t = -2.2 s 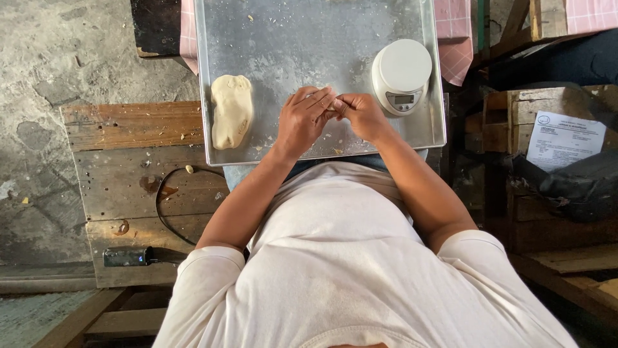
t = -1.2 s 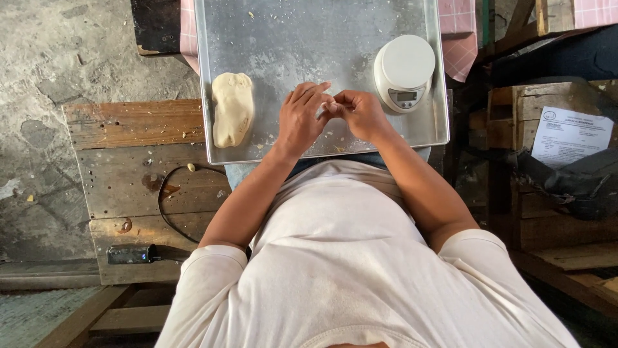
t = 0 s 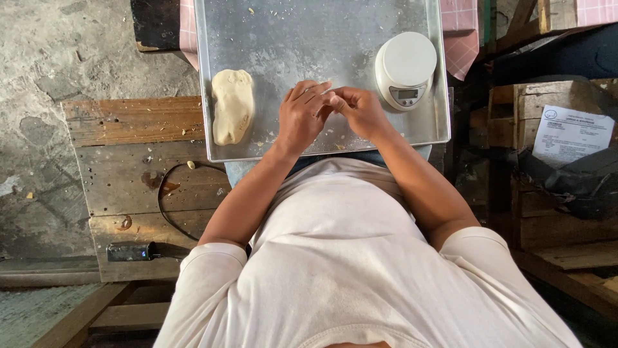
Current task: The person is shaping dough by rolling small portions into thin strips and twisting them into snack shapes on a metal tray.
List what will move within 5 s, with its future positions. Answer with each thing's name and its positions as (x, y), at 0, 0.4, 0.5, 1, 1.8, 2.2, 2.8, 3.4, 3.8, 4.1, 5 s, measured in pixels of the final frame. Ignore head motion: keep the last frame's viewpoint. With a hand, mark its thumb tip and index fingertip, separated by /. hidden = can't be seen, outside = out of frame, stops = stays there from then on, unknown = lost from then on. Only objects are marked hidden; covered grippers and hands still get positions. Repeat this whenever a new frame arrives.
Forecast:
left hand: (336, 99)/(333, 95) (336, 102)/(336, 92) (336, 102)/(337, 92) (338, 101)/(338, 94) (342, 108)/(339, 90) (338, 101)/(337, 93) (337, 98)/(327, 72) (323, 90)/(319, 71) stops
right hand: (328, 97)/(325, 104) (331, 96)/(329, 103) (329, 96)/(328, 104) (333, 96)/(328, 98) (336, 94)/(335, 103) (337, 93)/(325, 104) (336, 104)/(329, 88) (277, 62)/(297, 17) (305, 104)/(305, 69) (281, 59)/(297, 18) (294, 96)/(293, 55)

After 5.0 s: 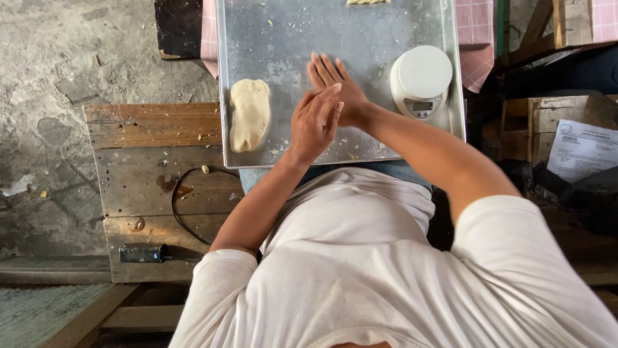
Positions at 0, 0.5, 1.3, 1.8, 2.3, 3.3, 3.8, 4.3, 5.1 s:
small dough portion: hidden hidden hidden hidden hidden (321, 96) (326, 89) (328, 86) (331, 81)
left hand: (341, 102)/(339, 86) (337, 100)/(336, 86) (338, 101)/(338, 88) (338, 101)/(338, 89) (346, 108)/(349, 105) (344, 108)/(347, 107) (309, 79)/(304, 59) (328, 105)/(328, 78) (324, 102)/(322, 78)
right hand: (309, 106)/(309, 65) (297, 86)/(305, 45) (313, 116)/(304, 85) (305, 111)/(301, 73) (309, 98)/(301, 66) (307, 95)/(298, 62) (318, 60)/(310, 32) (332, 105)/(333, 77) (330, 102)/(334, 72)

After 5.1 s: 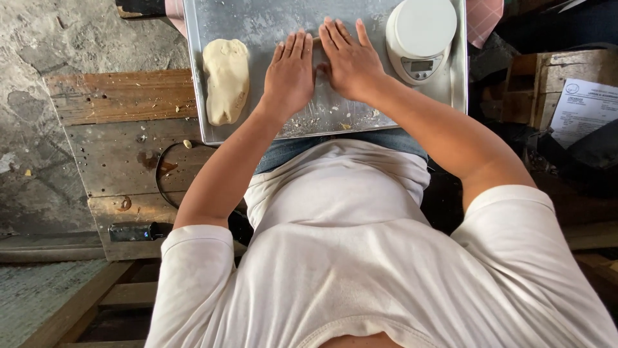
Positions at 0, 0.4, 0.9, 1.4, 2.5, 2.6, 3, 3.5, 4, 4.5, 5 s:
small dough portion: (318, 40) (319, 38) (321, 46) (323, 54) (328, 64) (329, 63) (321, 69) (325, 67) (330, 64) (333, 66) (337, 73)
left hand: (311, 66)/(309, 36) (319, 67)/(308, 34) (309, 81)/(309, 48) (312, 84)/(313, 53) (310, 101)/(306, 71) (308, 96)/(303, 64) (314, 98)/(310, 67) (318, 93)/(313, 63) (319, 90)/(313, 60) (323, 94)/(314, 64) (318, 103)/(309, 72)
right hand: (317, 66)/(322, 29) (321, 64)/(327, 27) (318, 80)/(316, 43) (319, 85)/(324, 51) (338, 94)/(343, 59) (329, 90)/(333, 53) (319, 98)/(323, 64) (319, 94)/(329, 58) (325, 91)/(336, 53) (334, 94)/(346, 57) (346, 103)/(357, 65)

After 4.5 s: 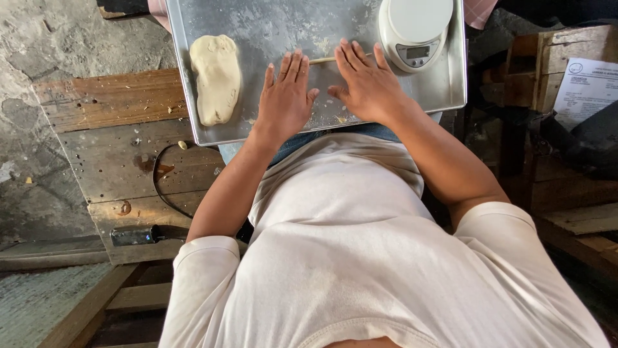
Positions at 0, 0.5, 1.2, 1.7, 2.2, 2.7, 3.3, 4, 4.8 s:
small dough portion: (325, 60) (329, 67) (328, 65) (332, 65) (335, 65) (335, 61) (331, 58) (327, 62) (334, 70)
left hand: (317, 89)/(305, 58) (312, 99)/(301, 67) (324, 96)/(314, 64) (326, 94)/(316, 65) (330, 95)/(315, 65) (308, 71)/(305, 45) (292, 62)/(294, 58) (320, 88)/(305, 82) (323, 97)/(329, 103)
right hand: (327, 89)/(338, 50) (340, 98)/(350, 58) (329, 93)/(332, 60) (335, 97)/(343, 61) (339, 95)/(350, 57) (356, 71)/(361, 34) (367, 67)/(369, 66) (340, 81)/(340, 80) (336, 78)/(336, 83)

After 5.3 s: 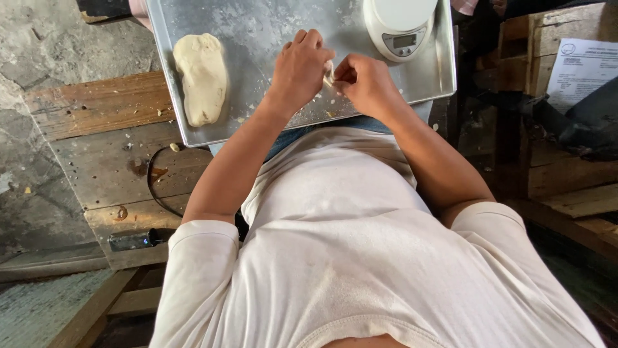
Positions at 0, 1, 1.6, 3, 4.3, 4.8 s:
small dough portion: (328, 73) (321, 85) (323, 85) (324, 88) hidden hidden
left hand: (321, 65)/(327, 60) (315, 87)/(309, 77) (313, 89)/(309, 87) (303, 95)/(310, 86) outside outside
right hand: (335, 87)/(337, 82) (338, 85)/(336, 87) (336, 78)/(351, 92) (351, 80)/(343, 82) unknown

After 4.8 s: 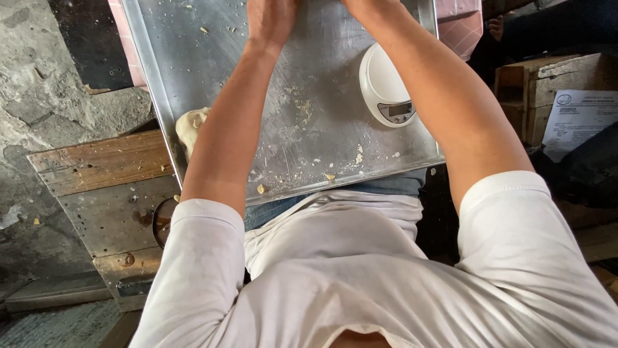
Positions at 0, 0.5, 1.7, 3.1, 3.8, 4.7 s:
large dough lump: (191, 131) (191, 131) (218, 140) (226, 161) (222, 157) (219, 153)
left hand: (285, 14)/(284, 14) (270, 11)/(264, 12) (219, 119)/(204, 112) (241, 157)/(230, 149) (222, 144)/(216, 149) (221, 142)/(215, 146)

